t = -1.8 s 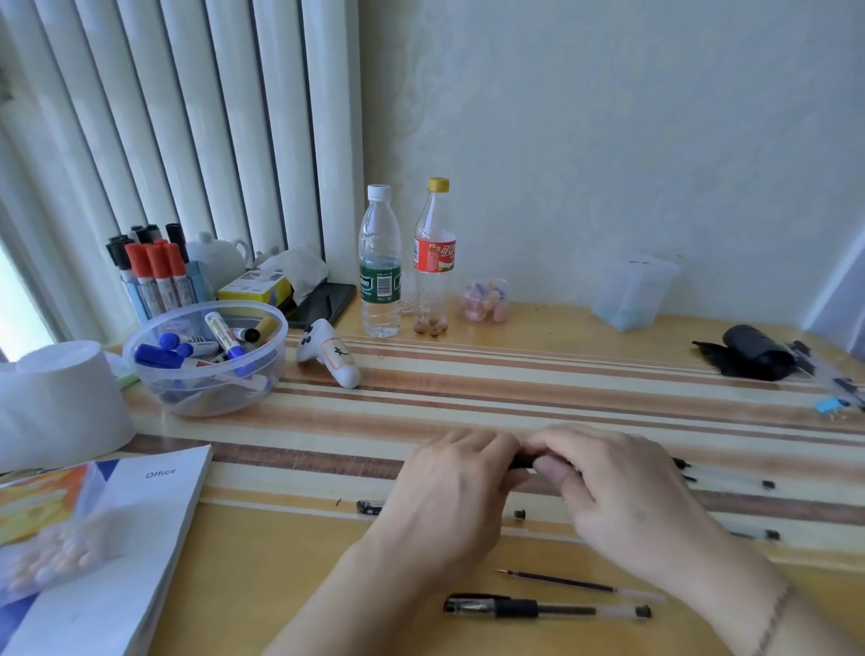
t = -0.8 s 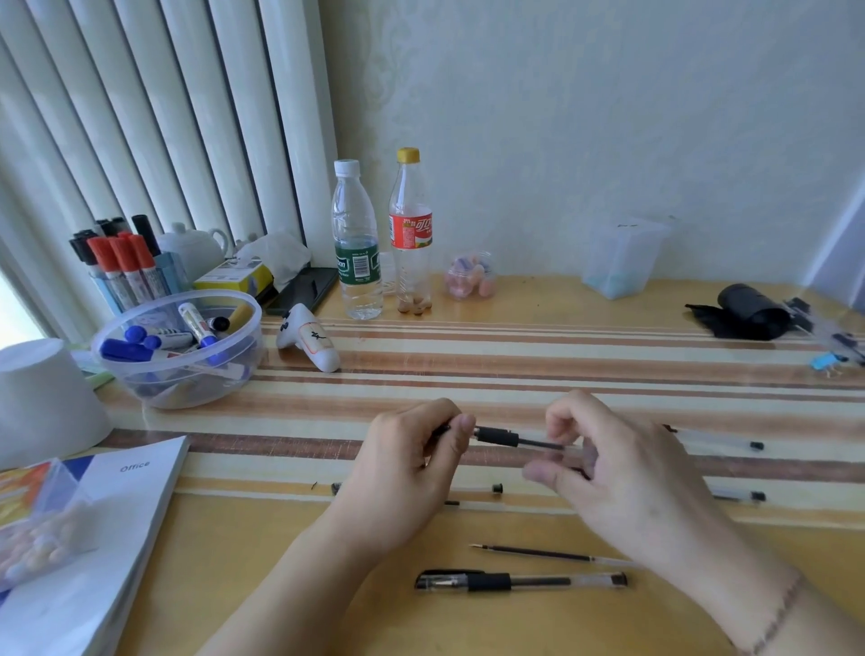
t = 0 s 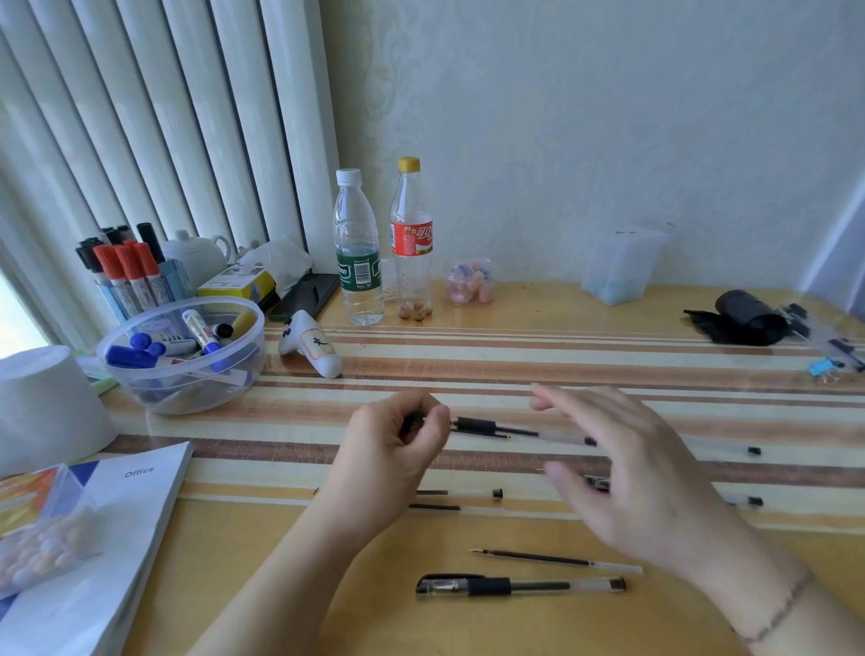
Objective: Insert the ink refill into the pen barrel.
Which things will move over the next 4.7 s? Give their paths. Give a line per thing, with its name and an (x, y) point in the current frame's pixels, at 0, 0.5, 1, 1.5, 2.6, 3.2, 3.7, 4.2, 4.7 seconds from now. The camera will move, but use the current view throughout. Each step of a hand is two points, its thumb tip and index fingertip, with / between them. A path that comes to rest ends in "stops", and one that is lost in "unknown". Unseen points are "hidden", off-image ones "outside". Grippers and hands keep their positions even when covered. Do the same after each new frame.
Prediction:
clear gel pen with black grip: (518, 431) (585, 424) (557, 444) (578, 423) (581, 419) (587, 430) (568, 464) (569, 451) (551, 468)
thin black ink refill: (519, 431) (572, 419) (488, 445) (436, 443) (455, 459) stops
thin black ink refill: (495, 436) (495, 436) (495, 436) (495, 436) (478, 432) (484, 420) (492, 443) (552, 445) hidden
clear pen cap with black clip: (411, 423) (394, 412) (439, 440) hidden hidden hidden hidden (404, 422) (436, 448)
left hand: (444, 404)/(443, 441) (427, 398)/(434, 422) (462, 438)/(460, 451) (387, 425)/(388, 436) (423, 429)/(429, 443) (419, 420)/(427, 433) (464, 422)/(464, 429) (474, 430)/(461, 425) (503, 464)/(481, 451)
right hand: (545, 467)/(529, 396) (577, 436)/(556, 415) (549, 467)/(528, 443) (542, 428)/(540, 431) (532, 424)/(552, 421) (560, 425)/(533, 400) (525, 460)/(505, 438) (529, 442)/(512, 429) (511, 467)/(494, 448)

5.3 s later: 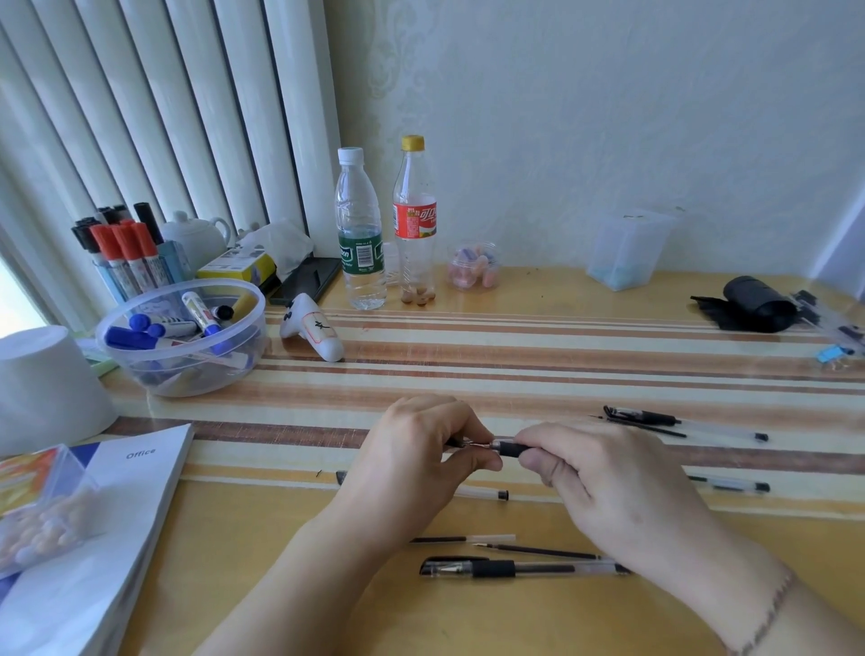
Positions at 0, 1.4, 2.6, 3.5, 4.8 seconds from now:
clear gel pen with black grip: (534, 452) (555, 435) (516, 435) (437, 414) (487, 406)
clear gel pen with black grip: (685, 425) (685, 425) (685, 425) (684, 422) (555, 448)
clear pen cap with black clip: (454, 442) (447, 427) (460, 426) (384, 425) (378, 427)
clear pen cap with black clip: (624, 414) hidden hidden (625, 414) (493, 448)
left hand: (505, 455)/(490, 447) (462, 422)/(473, 411) (468, 432)/(488, 415) (402, 406)/(408, 399) (526, 451)/(509, 453)
right hand: (520, 450)/(509, 448) (536, 441)/(532, 428) (513, 447)/(514, 412) (679, 419)/(669, 420) (545, 435)/(533, 455)

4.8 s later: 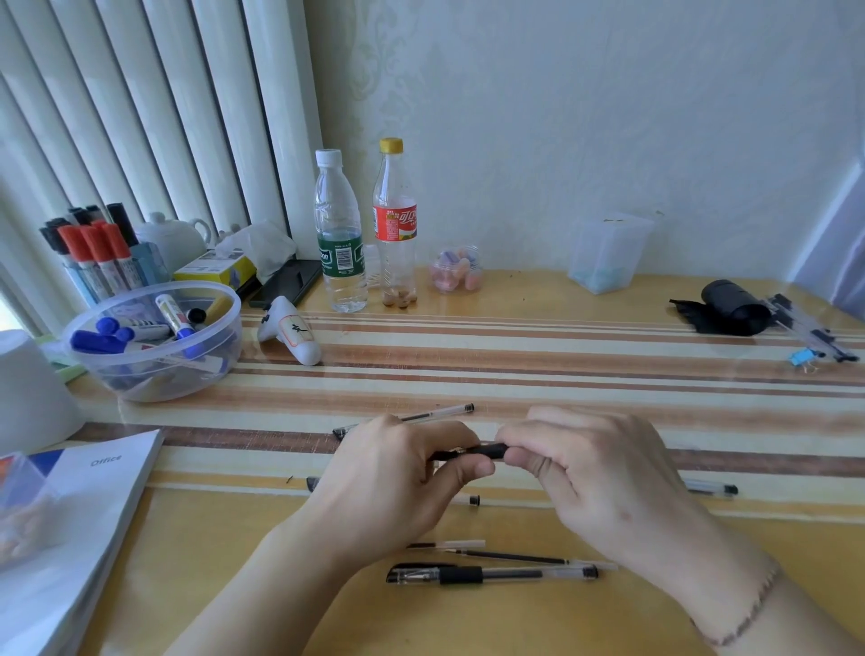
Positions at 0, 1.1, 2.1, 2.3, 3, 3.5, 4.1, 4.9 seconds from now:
clear gel pen with black grip: (516, 453) (532, 435) (683, 410) (679, 411) (595, 435) (588, 437) (612, 391) (612, 400)
thin black ink refill: hidden (470, 427) (612, 410) stops
thin black ink refill: (636, 435) (636, 435) (636, 435) (632, 435) (527, 426) (517, 429) (500, 376) (503, 389)
clear pen cap with black clip: (457, 453) (414, 420) (395, 407) (390, 404) (423, 428) (423, 434) (389, 404) (394, 408)
left hand: (491, 456)/(477, 458) (444, 417)/(451, 439) (430, 398)/(438, 408) (425, 395)/(434, 404) (474, 425)/(479, 425) (455, 427)/(461, 440) (427, 390)/(432, 413) (433, 398)/(434, 420)
right hand: (511, 439)/(500, 460) (510, 441)/(507, 429) (644, 413)/(646, 414) (633, 415)/(638, 419) (577, 442)/(558, 434) (519, 443)/(535, 432) (580, 388)/(560, 386) (577, 391)/(558, 396)

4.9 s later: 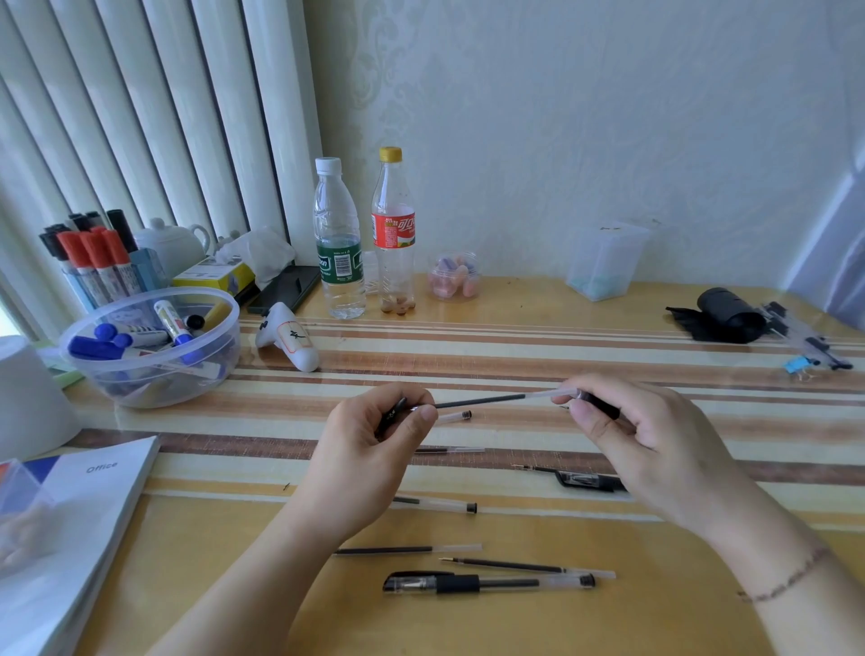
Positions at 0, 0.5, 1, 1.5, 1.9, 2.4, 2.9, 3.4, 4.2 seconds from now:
clear gel pen with black grip: (608, 408) (609, 410) (569, 451) (528, 460) (526, 453) (520, 461) (549, 429) (515, 453) (630, 396)
thin black ink refill: (500, 398) (499, 402) (501, 449) (529, 460) (529, 453) hidden hidden hidden hidden
clear pen cap with black clip: (392, 415) (393, 420) (434, 457) (433, 456) (427, 453) (428, 456) (445, 438) (453, 458) (580, 390)
left hand: (430, 406)/(432, 427) (430, 409)/(432, 432) (468, 455)/(471, 459) (468, 458)/(468, 454) (464, 450)/(460, 460) (467, 443)/(459, 464) (439, 437)/(459, 413) (468, 455)/(486, 425) (493, 457)/(486, 399)
right hand: (574, 399)/(555, 404) (579, 407)/(553, 403) (531, 462)/(503, 431) (491, 468)/(496, 450) (503, 465)/(516, 462) (510, 459)/(522, 478) (533, 447)/(537, 426) (512, 455)/(506, 451) (622, 397)/(618, 390)

